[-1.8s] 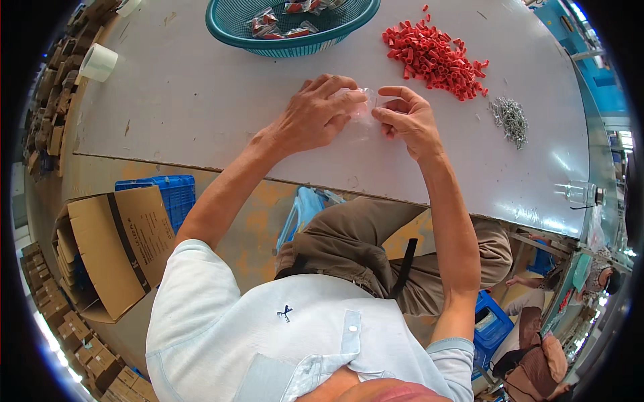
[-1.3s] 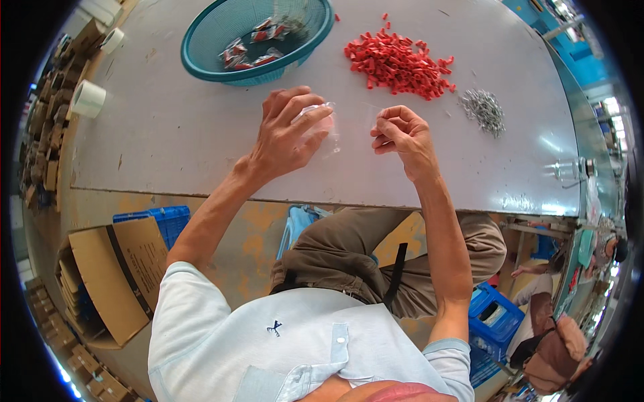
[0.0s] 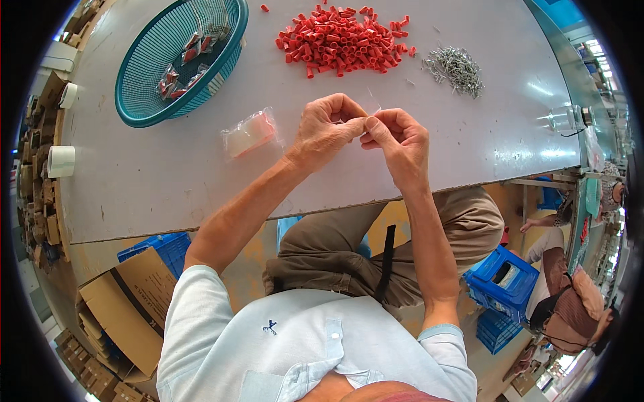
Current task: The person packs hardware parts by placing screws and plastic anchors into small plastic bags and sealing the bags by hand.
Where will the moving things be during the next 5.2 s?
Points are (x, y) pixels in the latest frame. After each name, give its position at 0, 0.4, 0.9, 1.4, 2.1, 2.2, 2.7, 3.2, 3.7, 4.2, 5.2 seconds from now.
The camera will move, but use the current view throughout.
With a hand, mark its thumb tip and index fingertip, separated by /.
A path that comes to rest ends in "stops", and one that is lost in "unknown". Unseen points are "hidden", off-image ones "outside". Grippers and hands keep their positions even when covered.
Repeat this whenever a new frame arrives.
small clear zip bag: (370, 111) (373, 110) (370, 116) (379, 115) (352, 108) (354, 108) (370, 128) (361, 121) (361, 129) (377, 122) (364, 123)
left hand: (369, 121)/(363, 119) (372, 126)/(370, 124) (365, 114)/(362, 112) (366, 113)/(367, 109) (342, 102)/(342, 98) (343, 101)/(342, 98) (366, 119)/(368, 117) (357, 113)/(358, 112) (358, 116)/(360, 113) (367, 116)/(369, 114) (355, 115)/(358, 113)
right hand: (371, 119)/(368, 119) (381, 119)/(375, 121) (372, 128)/(375, 125) (420, 92)/(424, 82) (360, 122)/(364, 112) (362, 121)/(366, 110) (380, 116)/(376, 114) (373, 121)/(370, 114) (378, 128)/(377, 126) (425, 115)/(424, 110) (403, 59)/(404, 58)

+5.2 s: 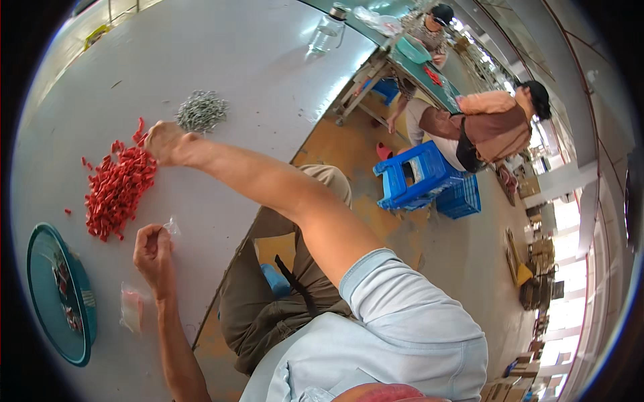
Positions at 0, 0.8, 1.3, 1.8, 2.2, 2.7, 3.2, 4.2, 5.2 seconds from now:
small clear zip bag: (171, 230) (171, 225) (177, 215) (178, 213) (169, 229) (171, 231) (160, 227) (180, 212) (169, 236)
left hand: (162, 231)/(161, 228) (162, 226)/(161, 223) (168, 219)/(166, 217) (174, 220)/(171, 218) (162, 224)/(162, 221) (163, 224)/(164, 221) (156, 230)/(155, 225) (173, 220)/(173, 217) (165, 234)/(166, 234)
right hand: (161, 152)/(162, 149) (174, 188)/(173, 180) (185, 206)/(189, 204) (179, 212)/(182, 196) (165, 217)/(165, 214) (172, 224)/(172, 221) (168, 225)/(173, 220) (164, 169)/(168, 162) (165, 227)/(165, 225)

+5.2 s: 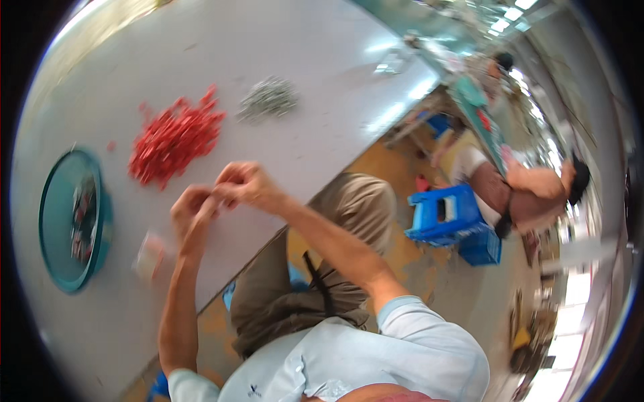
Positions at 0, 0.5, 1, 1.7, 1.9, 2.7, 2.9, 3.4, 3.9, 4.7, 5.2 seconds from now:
small clear zip bag: (218, 198) (223, 183) (229, 183) (227, 186) (229, 186) (237, 193) (240, 197) (241, 193) (233, 201) (237, 200) (251, 186)
red plastic anchor: hidden hidden (235, 110) (225, 182) (229, 185) (236, 191) (241, 195) (243, 195) hidden hidden (250, 183)
left hand: (215, 195)/(216, 195) (217, 187)/(217, 185) (222, 187)/(221, 186) (224, 188)/(226, 184) (223, 188)/(225, 185) (227, 187)/(229, 189) (228, 186)/(232, 191) (237, 193)/(235, 183) (225, 198)/(225, 197) (229, 201)/(229, 198) (239, 180)/(240, 176)
right hand: (219, 188)/(219, 186) (237, 159)/(236, 154) (237, 112)/(242, 106) (229, 184)/(229, 180) (234, 182)/(234, 177) (241, 185)/(238, 180) (241, 190)/(241, 187) (244, 185)/(243, 183) (239, 190)/(238, 187) (243, 197)/(238, 197) (254, 175)/(251, 173)

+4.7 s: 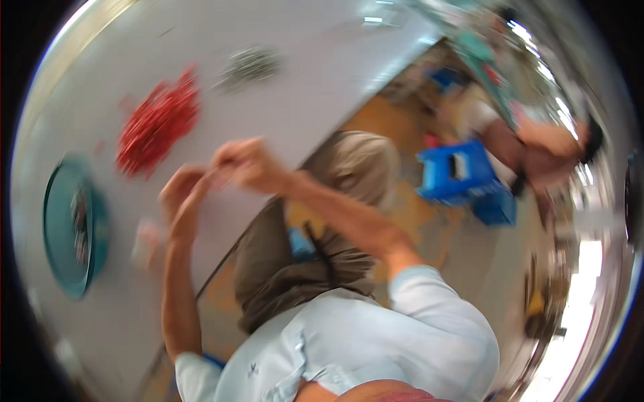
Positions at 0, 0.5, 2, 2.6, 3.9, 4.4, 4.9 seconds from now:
pack of small clear zip bags: (148, 246) (148, 246) (151, 236) (153, 233) (148, 242) stops
small clear zip bag: (216, 177) (225, 160) hidden hidden hidden hidden hidden
small clear zip bag: hidden hidden (157, 220) (162, 210) (206, 160) (210, 166) (204, 160)
left hand: (209, 179)/(209, 176) (212, 155)/(213, 151) (162, 244)/(155, 240) (162, 241)/(156, 237) (205, 168)/(202, 171) (212, 169)/(207, 170) (200, 162)/(198, 162)
right hand: (221, 173)/(216, 173) (226, 147)/(223, 146) (156, 223)/(163, 218) (163, 205)/(163, 206) (211, 169)/(214, 166) (208, 158)/(208, 164) (210, 169)/(209, 165)

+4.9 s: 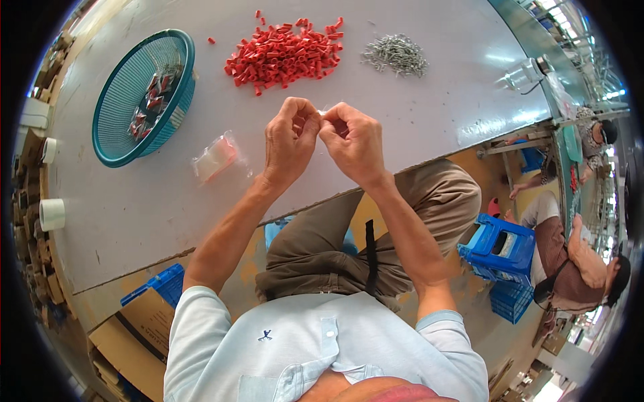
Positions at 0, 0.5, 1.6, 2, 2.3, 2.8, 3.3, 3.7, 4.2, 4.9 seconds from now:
small clear zip bag: (322, 114) (323, 110) (335, 107) (341, 104) (324, 103) (344, 93) (344, 95) (344, 95) (342, 94) (328, 86)
left hand: (316, 113)/(314, 112) (316, 116)/(317, 111) (324, 108)/(325, 107) (326, 103)/(329, 100) (314, 103)/(316, 100) (333, 101)/(333, 98) (331, 103)/(332, 97) (331, 103)/(332, 96) (331, 101)/(330, 97) (321, 94)/(318, 91)
right hand: (325, 125)/(325, 120) (329, 120)/(330, 119) (447, 206)/(435, 202) (447, 225)/(438, 216) (460, 181)/(461, 176) (390, 74)/(389, 69) (393, 74)/(388, 66) (385, 73)/(392, 74) (380, 84)/(386, 83) (368, 84)/(373, 81)

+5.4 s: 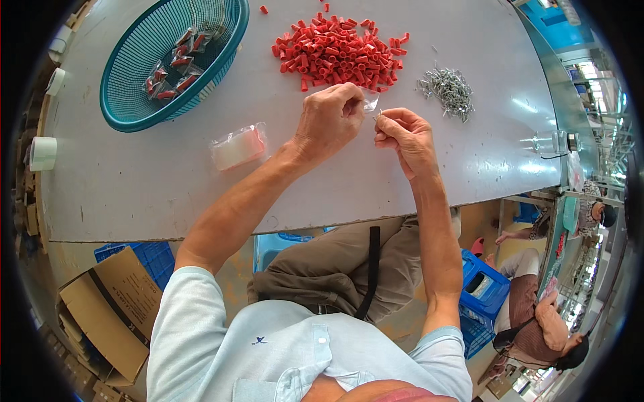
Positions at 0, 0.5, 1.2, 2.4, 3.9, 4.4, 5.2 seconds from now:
small clear zip bag: (370, 106) (374, 110) (374, 103) (382, 120) (358, 110) (371, 132) (362, 113)
red plastic anchor: hidden hidden hidden hidden (381, 117) (372, 128) (361, 112)
left hand: (360, 106)/(360, 99) (365, 107)/(365, 104) (364, 104)/(363, 102) (373, 116)/(372, 113) (351, 110)/(349, 108) (364, 127)/(365, 124) (354, 113)/(352, 110)
right hand: (379, 119)/(377, 117) (376, 111)/(377, 110) (381, 117)/(377, 118) (389, 111)/(392, 108) (387, 118)/(385, 115) (378, 127)/(373, 123) (370, 90)/(381, 89)

